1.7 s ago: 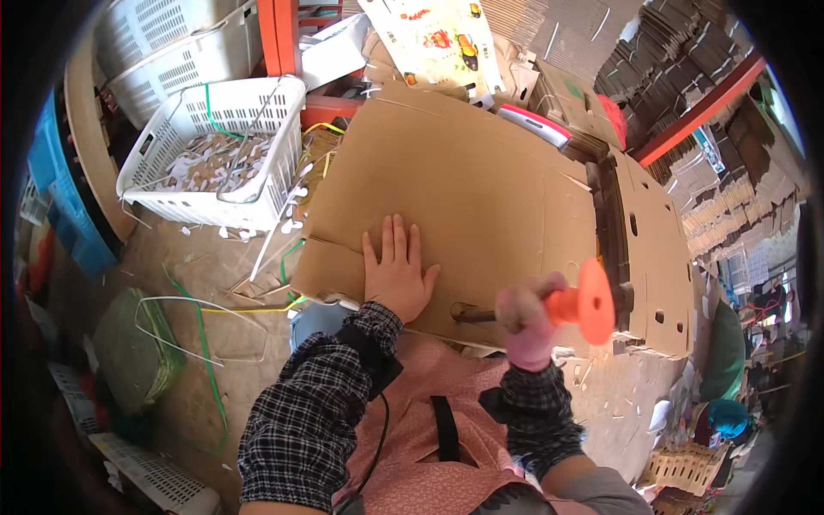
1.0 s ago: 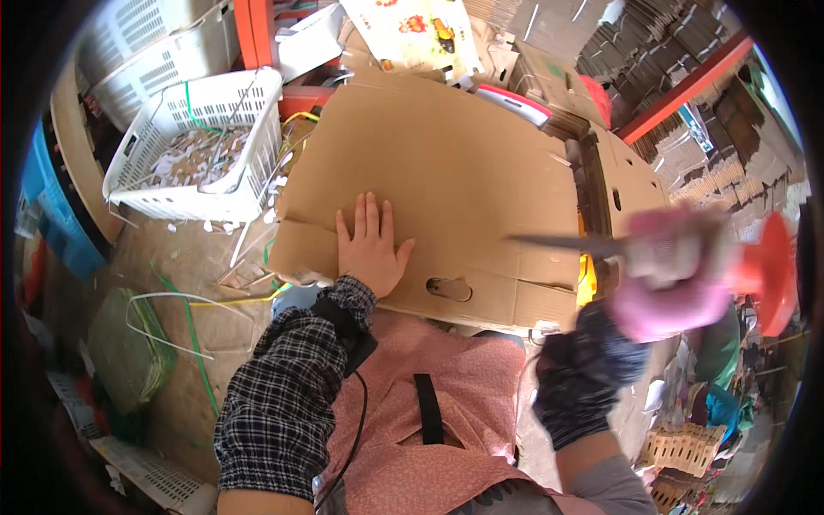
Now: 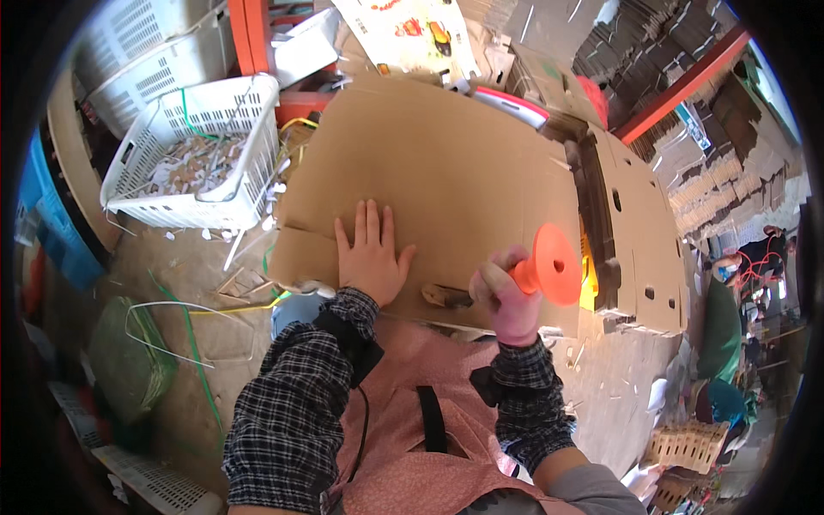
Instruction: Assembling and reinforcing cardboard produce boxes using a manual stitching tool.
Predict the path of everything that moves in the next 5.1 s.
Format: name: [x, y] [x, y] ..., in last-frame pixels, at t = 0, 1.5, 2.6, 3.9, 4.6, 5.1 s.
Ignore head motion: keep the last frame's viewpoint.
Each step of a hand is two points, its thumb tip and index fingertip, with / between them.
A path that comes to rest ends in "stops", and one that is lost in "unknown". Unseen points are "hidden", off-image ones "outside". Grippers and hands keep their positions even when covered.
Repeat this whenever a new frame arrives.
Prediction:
metal punch tool with orange handle: [521, 277] [511, 292] [497, 287] [406, 37] [379, 149] [387, 135]
left hand: [409, 246]/[385, 208] [410, 251]/[388, 213] [411, 252]/[397, 222] [332, 184]/[315, 209] [328, 191]/[319, 202] [330, 192]/[313, 213]
right hand: [485, 275]/[499, 273] [530, 281]/[531, 281] [471, 279]/[473, 283] [443, 3]/[414, 9] [354, 139]/[362, 144] [355, 130]/[354, 140]

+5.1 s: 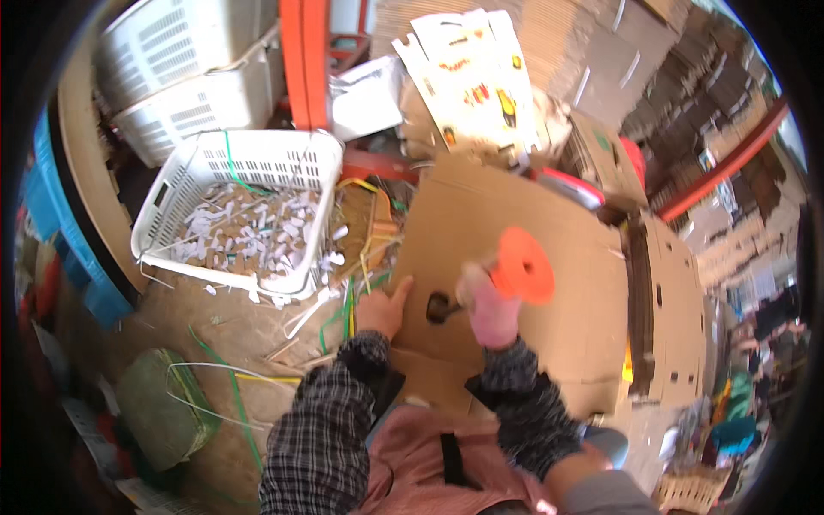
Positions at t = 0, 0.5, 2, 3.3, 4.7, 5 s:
metal punch tool with orange handle: [500, 277] [507, 287] [428, 286] [490, 188] [705, 295] [681, 354]
stack of flat brown die-cut cardboard sheets: [521, 283] [521, 283] [521, 283] [521, 283] [506, 297] [520, 293]
left hand: [409, 291]/[384, 303] [420, 299]/[387, 297] [401, 275]/[374, 292] [418, 231]/[400, 247] [400, 232]/[387, 230] [485, 355]/[520, 299]
right hand: [465, 264]/[465, 277] [473, 255]/[482, 243] [397, 284]/[403, 262] [461, 190]/[467, 185] [704, 259]/[707, 271] [680, 334]/[678, 345]

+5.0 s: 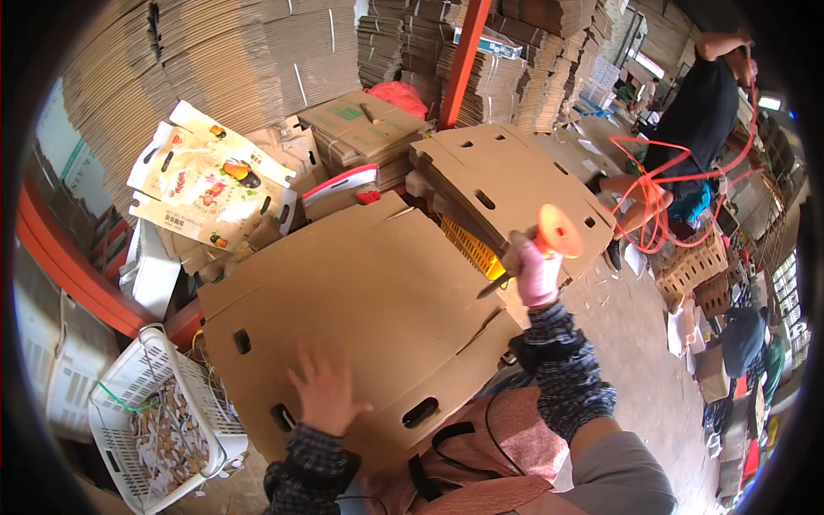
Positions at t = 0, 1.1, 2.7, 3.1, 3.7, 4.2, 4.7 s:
metal punch tool with orange handle: [534, 251] [578, 199] [555, 202] [470, 250] [495, 243] [479, 261] [491, 224]
left hand: [362, 402]/[342, 344] [376, 409]/[378, 343] [376, 407]/[377, 343] [376, 409]/[379, 346] [373, 406]/[373, 343] [369, 410]/[371, 344] [249, 385]/[222, 377]
right hand: [516, 236]/[524, 247] [563, 168]/[574, 185] [525, 196]/[525, 201] [459, 243]/[467, 245] [474, 245]/[482, 236] [457, 267]/[460, 250] [484, 246]/[486, 245]

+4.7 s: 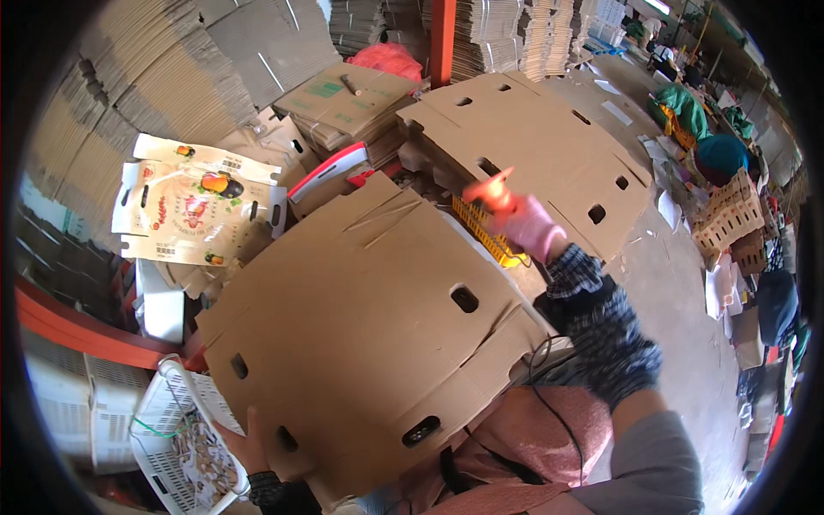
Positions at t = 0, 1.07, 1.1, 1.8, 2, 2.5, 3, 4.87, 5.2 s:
metal punch tool with orange handle: [500, 202] [528, 278] [528, 281] [450, 183] [455, 195] [446, 175] [423, 169] [556, 197] [441, 228]
stack of flat brown die-cut cardboard sheets: [363, 332] [371, 345] [369, 345] [365, 325] [380, 345] [380, 345] [380, 345] [385, 341] [375, 347]
left hand: [258, 412]/[234, 404] [255, 428]/[276, 434] [254, 430]/[277, 433] [336, 250]/[305, 233] [305, 320]/[282, 284] outside [306, 260]/[289, 254] [313, 251]/[298, 275] [317, 248]/[302, 276]
right hand: [493, 232]/[496, 229] [513, 300]/[501, 278] [513, 303]/[500, 281] [413, 179]/[430, 181] [420, 194]/[432, 195] [422, 159]/[433, 166] [402, 195]/[410, 185] [510, 206]/[510, 208] [411, 227]/[421, 231]

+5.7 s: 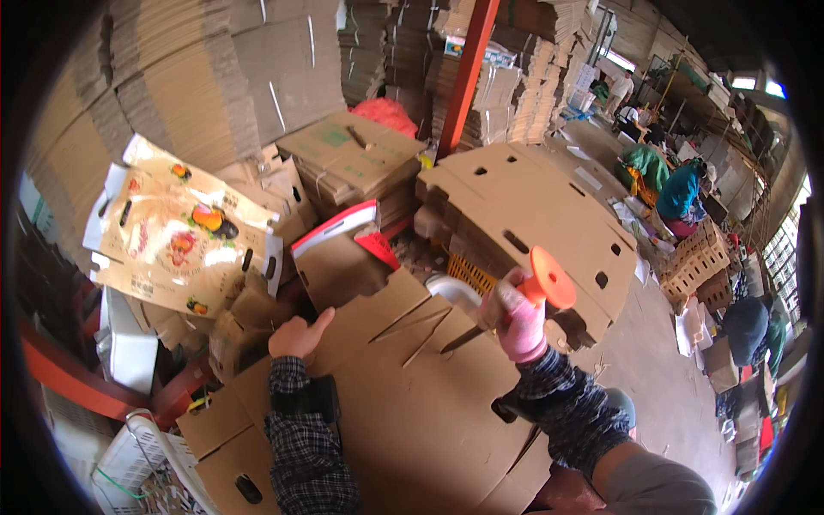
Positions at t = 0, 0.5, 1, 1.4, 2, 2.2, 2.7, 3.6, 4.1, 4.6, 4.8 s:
metal punch tool with orange handle: [523, 295] [536, 304] [545, 266] [513, 295] [503, 302] [573, 273] [509, 300] [529, 350] [529, 343] [587, 401] [609, 442]
stack of flat brown die-cut cardboard sheets: [380, 409] [384, 407] [383, 411] [382, 413] [384, 417] [382, 412] [387, 410] [379, 417] [371, 429] [380, 467] [393, 503]
left hand: [330, 312]/[303, 335] [341, 304]/[312, 330] [348, 308]/[319, 336] [352, 308]/[321, 330] [353, 310]/[323, 333] [351, 307]/[320, 328] [352, 309]/[321, 330] [244, 493]/[189, 473] outside outside outside
right hand: [500, 284]/[506, 295] [503, 300]/[517, 303] [523, 249]/[528, 258] [492, 296]/[505, 303] [483, 300]/[497, 297] [549, 262]/[561, 262] [483, 308]/[496, 305] [522, 366]/[520, 358] [518, 352]/[509, 338] [574, 417]/[567, 413] [599, 458]/[580, 450]

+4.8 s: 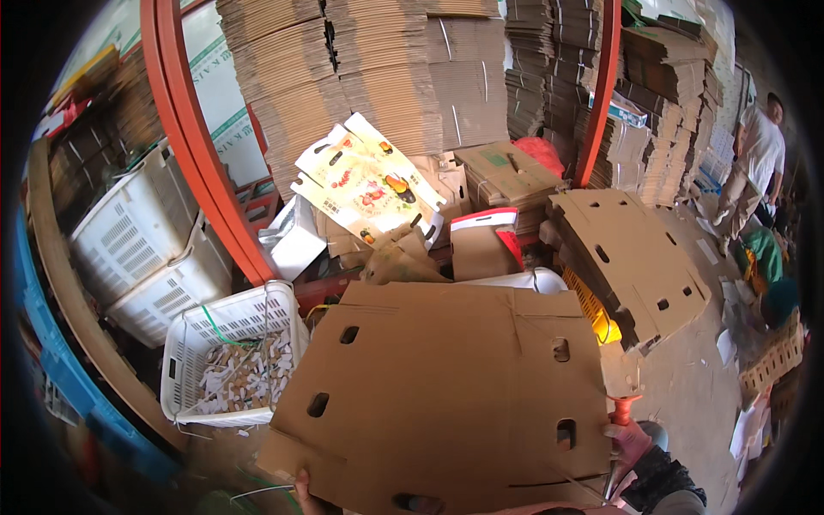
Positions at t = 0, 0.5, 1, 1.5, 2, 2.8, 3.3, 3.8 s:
metal punch tool with orange handle: [621, 422] [582, 448] [626, 380] [596, 339] [645, 370] [575, 379] [568, 373] [564, 377]
stack of flat brown die-cut cardboard sheets: [444, 393] [464, 329] [464, 339] [461, 342] [442, 346] stops
left hand: [297, 470]/[312, 458] [323, 334]/[334, 329] [381, 406]/[365, 391] [394, 398]/[384, 389] [412, 418]/[380, 375] [470, 465]/[466, 417] [461, 458]/[467, 413] [460, 460]/[468, 414]
right hand: [607, 429]/[597, 423] [564, 443]/[570, 431] [608, 375]/[610, 373] [582, 351]/[582, 347] [623, 366]/[625, 372] [545, 386]/[554, 388] [544, 376]/[553, 377] [552, 373]/[558, 381]

